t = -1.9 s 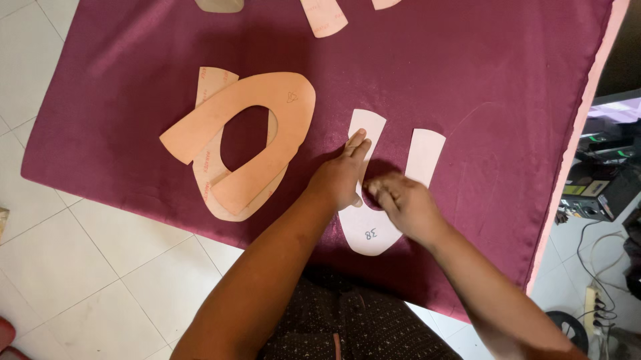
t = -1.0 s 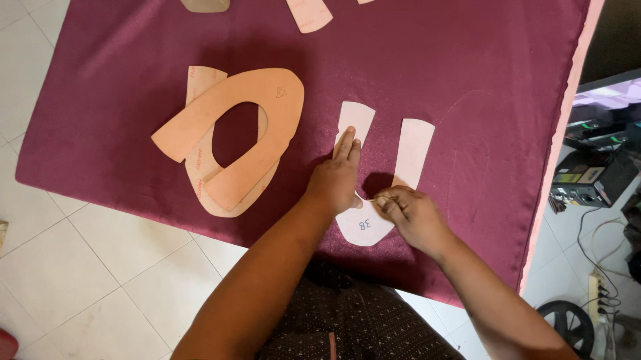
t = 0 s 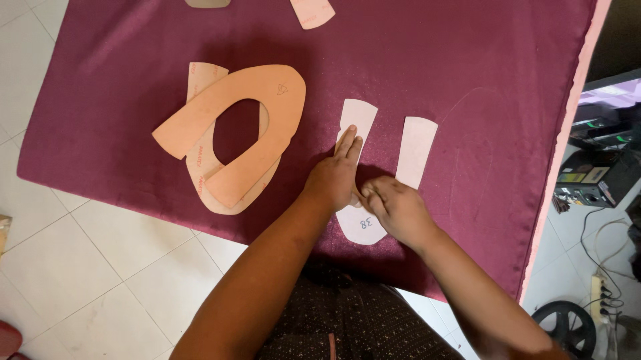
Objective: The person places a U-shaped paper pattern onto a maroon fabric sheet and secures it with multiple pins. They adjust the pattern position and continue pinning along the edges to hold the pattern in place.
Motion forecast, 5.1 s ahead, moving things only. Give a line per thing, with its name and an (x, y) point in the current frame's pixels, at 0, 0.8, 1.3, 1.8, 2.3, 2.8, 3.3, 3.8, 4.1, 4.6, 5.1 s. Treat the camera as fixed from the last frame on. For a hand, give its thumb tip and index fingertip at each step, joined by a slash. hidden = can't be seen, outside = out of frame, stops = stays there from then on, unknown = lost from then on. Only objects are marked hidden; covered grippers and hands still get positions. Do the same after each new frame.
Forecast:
thin gold pen refill: (361, 195) (400, 190) (401, 188) (413, 161) (414, 118) (420, 114) (435, 122) (434, 121) (433, 121) (439, 125) (439, 123)
left hand: (352, 205)/(357, 137) (353, 206)/(357, 136) (353, 206)/(357, 136) (349, 197)/(356, 151) (356, 184)/(397, 154) (360, 179)/(400, 139) (348, 183)/(402, 137) (348, 185)/(401, 136) (346, 183)/(401, 138) (348, 183)/(401, 134) (350, 185)/(400, 142)
right hand: (370, 193)/(368, 189) (408, 192)/(407, 194) (405, 188)/(404, 189) (413, 157)/(413, 156) (419, 121)/(419, 121) (419, 114)/(419, 112) (434, 129)/(433, 123) (436, 124)/(435, 121) (434, 125)/(436, 126) (447, 127)/(449, 124) (444, 120)/(443, 120)

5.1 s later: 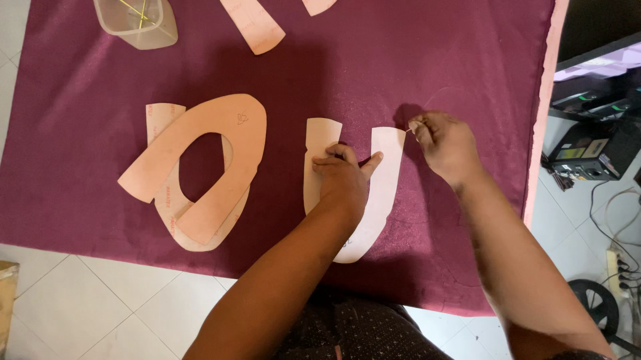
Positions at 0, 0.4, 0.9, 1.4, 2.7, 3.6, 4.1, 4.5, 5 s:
thin gold pen refill: (411, 129) (403, 191) (410, 142) (402, 193) (383, 238) (374, 247) (372, 247) (343, 263) (359, 254)
left hand: (330, 201)/(374, 152) (332, 207)/(375, 153) (330, 212)/(377, 164) (334, 210)/(377, 164) (317, 197)/(373, 171) (339, 226)/(339, 165) (340, 223)/(329, 182) stops
right hand: (414, 126)/(414, 125) (409, 192)/(406, 196) (415, 138)/(415, 139) (406, 196)/(404, 196) (392, 239)/(386, 246) (379, 255)/(377, 258) (377, 252)/(377, 254) (345, 268)/(349, 263) (361, 261)/(364, 257)

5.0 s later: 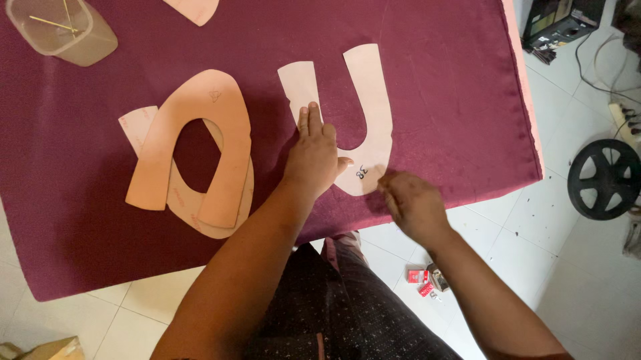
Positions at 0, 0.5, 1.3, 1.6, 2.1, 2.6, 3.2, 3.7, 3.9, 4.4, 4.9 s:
thin gold pen refill: (380, 183) (368, 187) (362, 197) (332, 179) (332, 179) (351, 193) (405, 137) (375, 186) (376, 185) (354, 195) (337, 181)
left hand: (351, 163)/(321, 131) (352, 163)/(322, 138) (339, 163)/(328, 141) (330, 157)/(322, 143) (330, 161)/(323, 141) (339, 173)/(320, 142) (339, 173)/(320, 139) (340, 172)/(321, 140) (340, 170)/(325, 144) (315, 143)/(321, 146) (308, 143)/(324, 144)
right hand: (384, 189)/(386, 185) (375, 200)/(374, 194) (368, 201)/(368, 195) (344, 186)/(339, 178) (340, 188)/(339, 182) (358, 203)/(355, 196) (407, 132)/(410, 130) (384, 193)/(386, 189) (380, 196)/(383, 192) (362, 200)/(358, 196) (345, 182)/(343, 181)

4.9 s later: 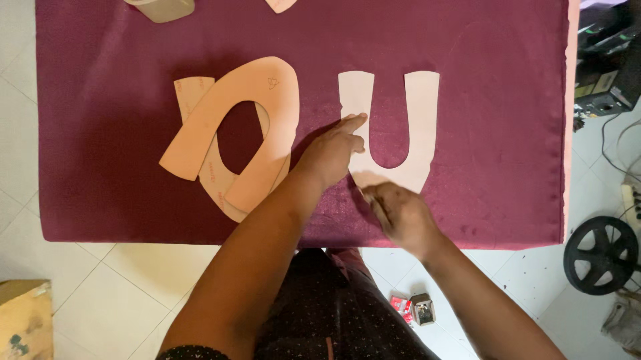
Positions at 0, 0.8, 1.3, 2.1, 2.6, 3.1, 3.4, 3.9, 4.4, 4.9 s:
thin gold pen refill: (365, 194) (427, 199) (379, 190) (384, 134) (390, 178) (391, 170) (420, 142) (375, 142) (374, 125) (376, 161)
left hand: (343, 150)/(358, 155) (363, 181)/(358, 161) (388, 226)/(386, 203) (386, 217)/(381, 196) (380, 212)/(382, 205) (379, 213)/(384, 205) (379, 208)/(388, 195) (379, 211)/(388, 198) (380, 209)/(389, 197) (377, 212)/(385, 202)
right hand: (372, 197)/(369, 196) (436, 202)/(431, 207) (382, 197)/(376, 193) (391, 136)/(391, 133) (398, 181)/(390, 172) (396, 175)/(395, 171) (426, 148)/(429, 144) (374, 146)/(376, 146) (373, 127)/(374, 127) (375, 162)/(375, 157)

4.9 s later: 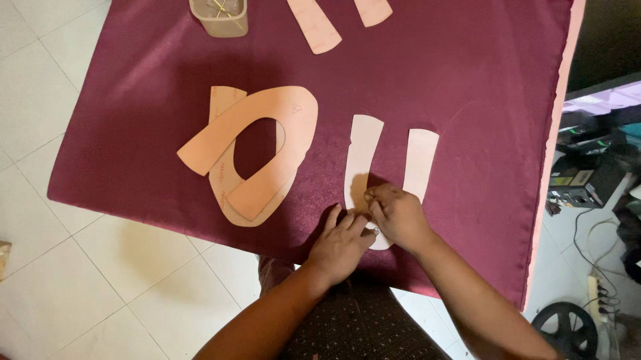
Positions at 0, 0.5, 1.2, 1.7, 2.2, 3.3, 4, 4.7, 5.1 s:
pale pink U-shaped paper pattern marked 38: (374, 219) (374, 219) (374, 219) (374, 219) (374, 219) (374, 219) (380, 219) (422, 162) (390, 85)
stack of two peach U-shaped paper patterns: (254, 150) (254, 150) (254, 150) (254, 150) (253, 153) (317, 80) (388, 25) stops
thin gold pen refill: (371, 196) (373, 187) (436, 197) (417, 193) (307, 198) hidden hidden (524, 164) (430, 157)
left hand: (361, 244)/(370, 237) (362, 243)/(372, 235) (305, 203)/(285, 170) (285, 192)/(269, 154) (220, 170)/(207, 165) (240, 187)/(242, 172) (234, 200)/(229, 178) (232, 199)/(228, 180) (274, 178)/(270, 155)
right hand: (369, 197)/(370, 193) (382, 190)/(379, 191) (424, 195)/(441, 186) (398, 197)/(414, 193) (298, 199)/(290, 192) (347, 117)/(353, 114) (401, 169)/(440, 167) (497, 142)/(499, 146) (409, 154)/(417, 140)

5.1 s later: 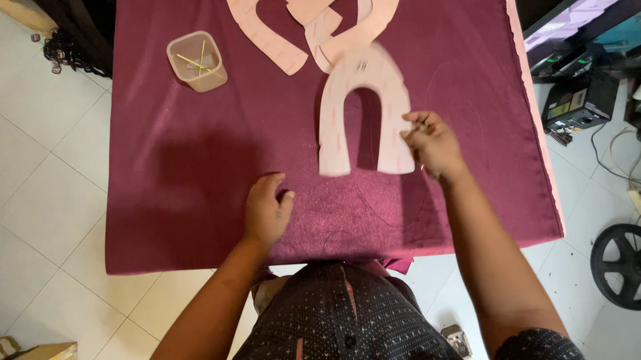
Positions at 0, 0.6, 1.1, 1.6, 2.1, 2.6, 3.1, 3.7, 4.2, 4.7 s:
pale pink U-shaped paper pattern marked 38: (363, 75) (353, 90) stops
thin gold pen refill: (422, 126) (410, 139) (409, 141) (420, 162) (417, 162) (417, 162) (416, 164) (417, 165) (419, 163) hidden
left hand: (291, 193)/(281, 175) (327, 187)/(317, 157) (325, 184)/(318, 160) (323, 184)/(317, 160) (324, 184)/(320, 162) (318, 180)/(320, 160) (324, 184)/(320, 161) (322, 185)/(321, 163) (320, 185)/(319, 162) (320, 179)/(314, 156)
right hand: (402, 130)/(404, 116) (391, 141)/(400, 133) (395, 147)/(403, 137) (411, 167)/(405, 152) (398, 171)/(404, 155) (401, 172)/(404, 154) (400, 174)/(404, 156) (406, 174)/(403, 156) (405, 169)/(403, 159) (393, 178)/(403, 147)

